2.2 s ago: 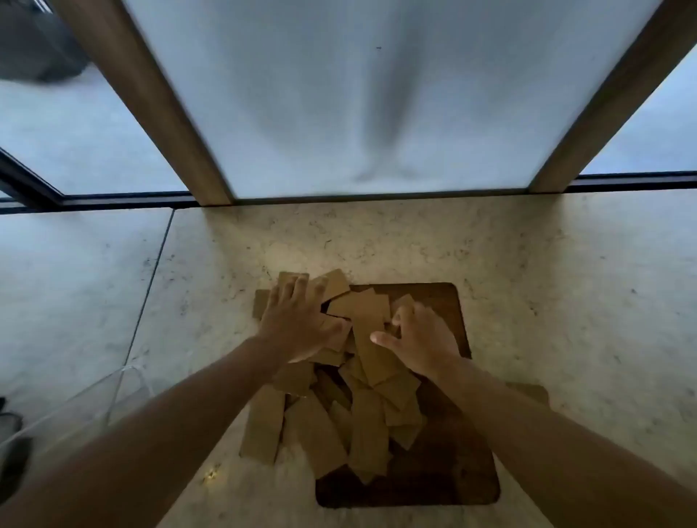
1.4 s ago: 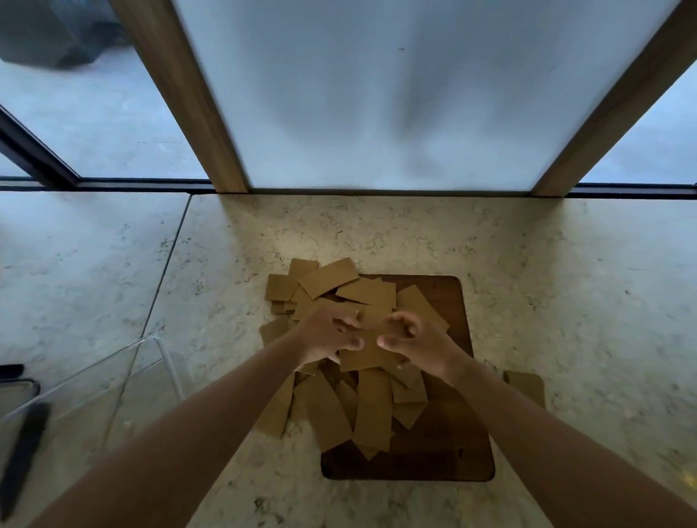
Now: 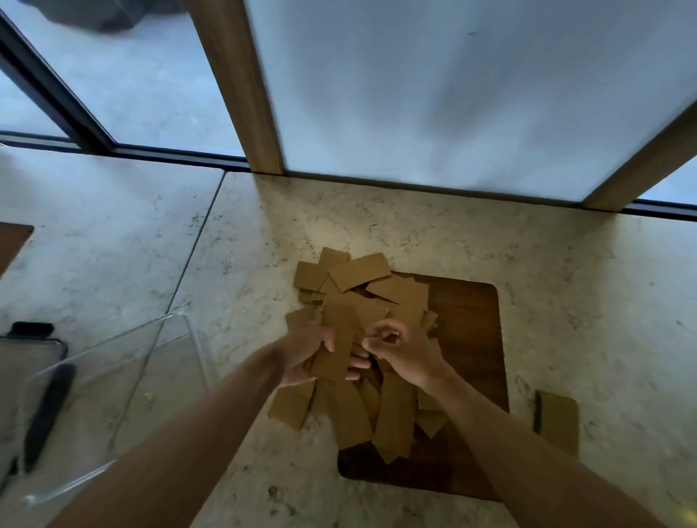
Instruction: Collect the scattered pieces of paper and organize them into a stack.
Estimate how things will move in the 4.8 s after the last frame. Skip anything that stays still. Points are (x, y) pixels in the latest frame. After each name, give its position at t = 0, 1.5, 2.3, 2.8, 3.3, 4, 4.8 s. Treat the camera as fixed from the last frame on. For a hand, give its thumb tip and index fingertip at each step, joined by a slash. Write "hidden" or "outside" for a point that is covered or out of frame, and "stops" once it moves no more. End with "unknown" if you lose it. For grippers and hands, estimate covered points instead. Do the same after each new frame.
stack of brown paper sleeves: (337, 342) (356, 332) (370, 319) (328, 310) (346, 320) (331, 317) (325, 302)
left hand: (336, 351)/(358, 341) (367, 317)/(359, 304) (384, 307)/(382, 307) (316, 260)/(336, 274) (357, 275)/(367, 299) (344, 287)/(350, 291) (317, 259)/(324, 263)
right hand: (364, 338)/(368, 330) (378, 313)/(364, 326) (399, 297)/(387, 317) (399, 293)/(436, 278) (381, 291)/(382, 300) (392, 271)/(391, 266) (383, 285)/(369, 253)

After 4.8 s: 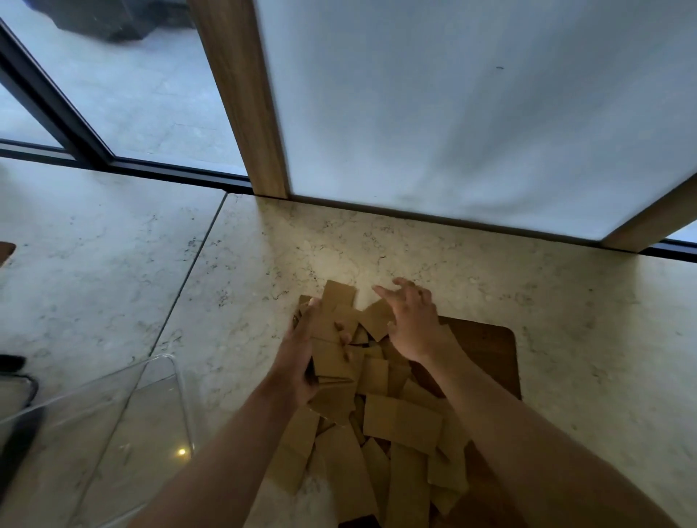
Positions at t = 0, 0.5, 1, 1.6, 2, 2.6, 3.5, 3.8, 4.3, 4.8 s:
stack of brown paper sleeves: (330, 348) (348, 364) (352, 385) (388, 380) (392, 397) (383, 442) (377, 440) (361, 450) (382, 473) (356, 501)
left hand: (324, 302)/(330, 303) (370, 329)/(363, 326) (356, 337)/(381, 361) (394, 344)/(391, 342) (410, 359)/(404, 357) (398, 454)/(398, 406) (399, 420)/(379, 403) (384, 432)/(371, 390) (400, 455)/(393, 419) (408, 475)/(377, 441)
right hand: (392, 325)/(378, 289) (397, 339)/(398, 311) (402, 393)/(401, 410) (452, 363)/(455, 352) (482, 376)/(498, 373) (414, 426)/(419, 400) (404, 431)/(405, 440) (443, 439)/(471, 415) (444, 453)/(434, 476) (426, 482)/(434, 479)

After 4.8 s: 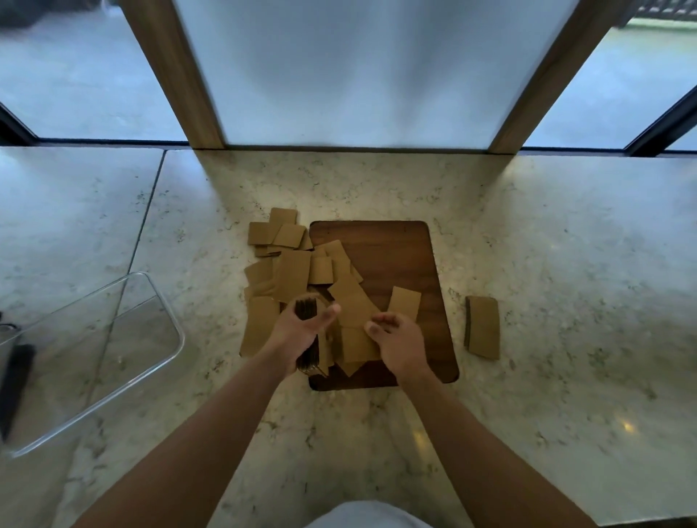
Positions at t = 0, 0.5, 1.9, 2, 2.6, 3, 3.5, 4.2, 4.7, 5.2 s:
stack of brown paper sleeves: (314, 336) (333, 326) (297, 328) (291, 325) (280, 345) (273, 346) (326, 325) (405, 277) (406, 283) (403, 286)
left hand: (345, 301)/(325, 302) (333, 317)/(328, 299) (309, 310)/(297, 302) (308, 299)/(296, 299) (291, 319)/(287, 313) (271, 310)/(258, 285) (330, 292)/(348, 303) (382, 261)/(380, 257) (374, 271)/(363, 264) (374, 275)/(377, 268)
right hand: (365, 322)/(372, 319) (384, 314)/(421, 308) (352, 303)/(366, 289) (367, 290)/(372, 289) (295, 341)/(302, 325) (313, 311)/(319, 309) (361, 296)/(351, 298) (410, 304)/(409, 267) (427, 273)/(423, 267) (395, 298)/(394, 280)

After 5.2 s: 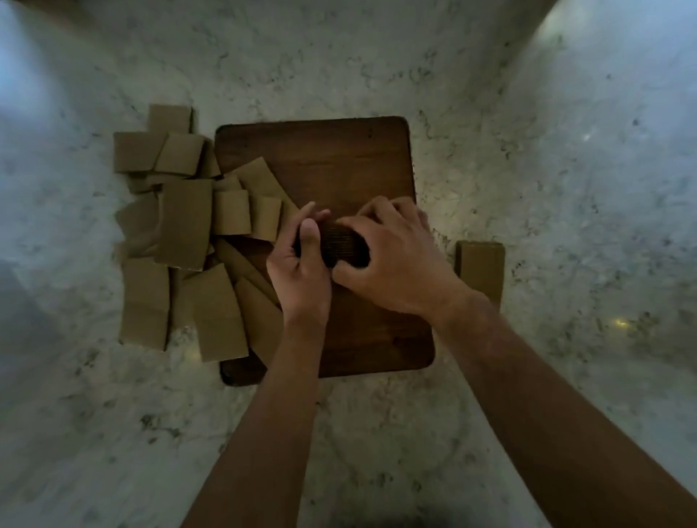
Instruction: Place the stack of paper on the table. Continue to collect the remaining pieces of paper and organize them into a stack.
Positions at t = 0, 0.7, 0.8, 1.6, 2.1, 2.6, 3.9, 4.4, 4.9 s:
stack of brown paper sleeves: (342, 246) (508, 280) (504, 287) (506, 288) (487, 286) (496, 277) (490, 287) stops
stack of brown paper sleeves: hidden hidden hidden hidden hidden hidden hidden (183, 370) (140, 342)
left hand: (307, 220)/(314, 206) (371, 229)/(389, 239) (398, 236)/(416, 259) (455, 208)/(444, 253) (463, 212)/(452, 253) (478, 213)/(468, 247) (150, 354)/(163, 365) (169, 337)/(159, 374) (152, 334)/(159, 318)
right hand: (334, 261)/(341, 225) (517, 275)/(511, 266) (515, 282)/(512, 272) (536, 276)/(511, 293) (527, 278)/(500, 283) (508, 273)/(484, 289) (213, 332)/(254, 316) (196, 350)/(207, 361) (255, 311)/(274, 305)

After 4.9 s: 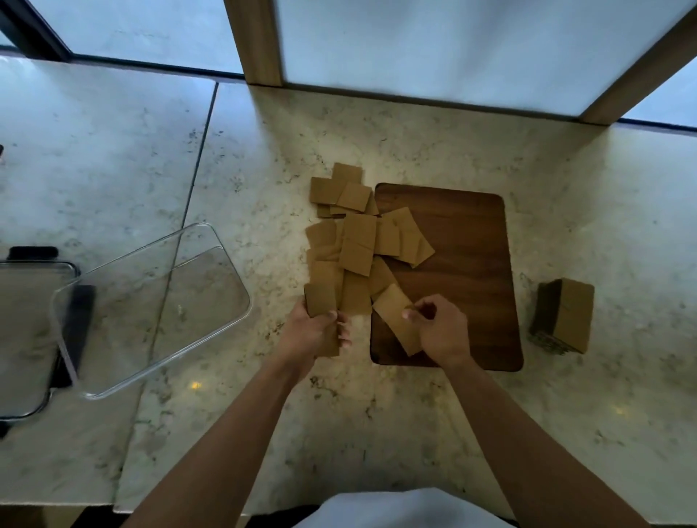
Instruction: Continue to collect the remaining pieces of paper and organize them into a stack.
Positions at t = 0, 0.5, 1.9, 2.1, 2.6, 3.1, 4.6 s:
stack of brown paper sleeves: (321, 319) (304, 318) (294, 307) (290, 312) (282, 298) (286, 271) (333, 297)
left hand: (336, 314)/(333, 305) (323, 297)/(325, 318) (295, 282)/(305, 301) (287, 309)/(294, 304) (297, 282)/(298, 299) (294, 255)/(297, 266) (350, 300)/(354, 272)
right hand: (403, 309)/(414, 308) (394, 292)/(401, 298) (317, 303)/(321, 322) (313, 289)/(322, 281) (331, 275)/(343, 268) (325, 230)/(345, 238) (374, 248)/(382, 234)

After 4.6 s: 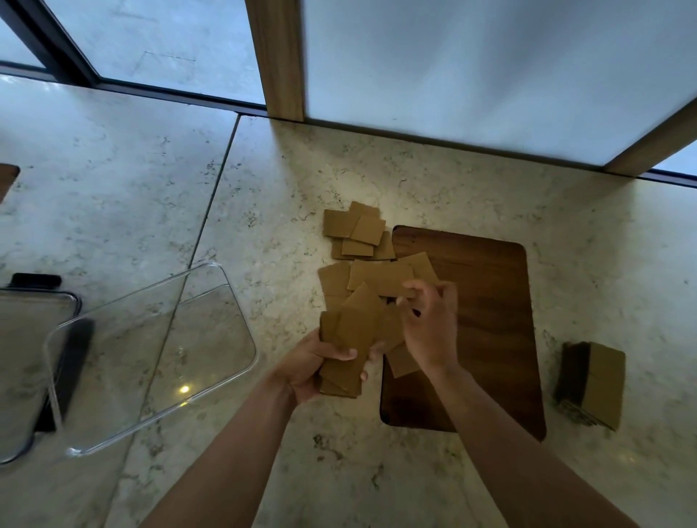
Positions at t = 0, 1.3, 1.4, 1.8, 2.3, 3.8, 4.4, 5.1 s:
stack of brown paper sleeves: (344, 351) (310, 342) (304, 342) (338, 314) (339, 304) (381, 331) (362, 338) (364, 320)
brown paper sleeve: hidden hidden hidden hidden hidden (452, 255) (452, 255) (442, 282)
left hand: (363, 358)/(368, 323) (309, 315)/(292, 294) (301, 312)/(285, 293) (349, 296)/(328, 278) (354, 273)/(333, 269) (393, 314)/(385, 287) (394, 306)/(388, 303) (380, 303)/(367, 272)
right hand: (390, 299)/(398, 283) (343, 301)/(348, 291) (324, 314)/(334, 286) (356, 294)/(346, 302) (395, 272)/(398, 258) (389, 284)/(387, 276) (402, 339)/(390, 321) (431, 286)/(437, 277)

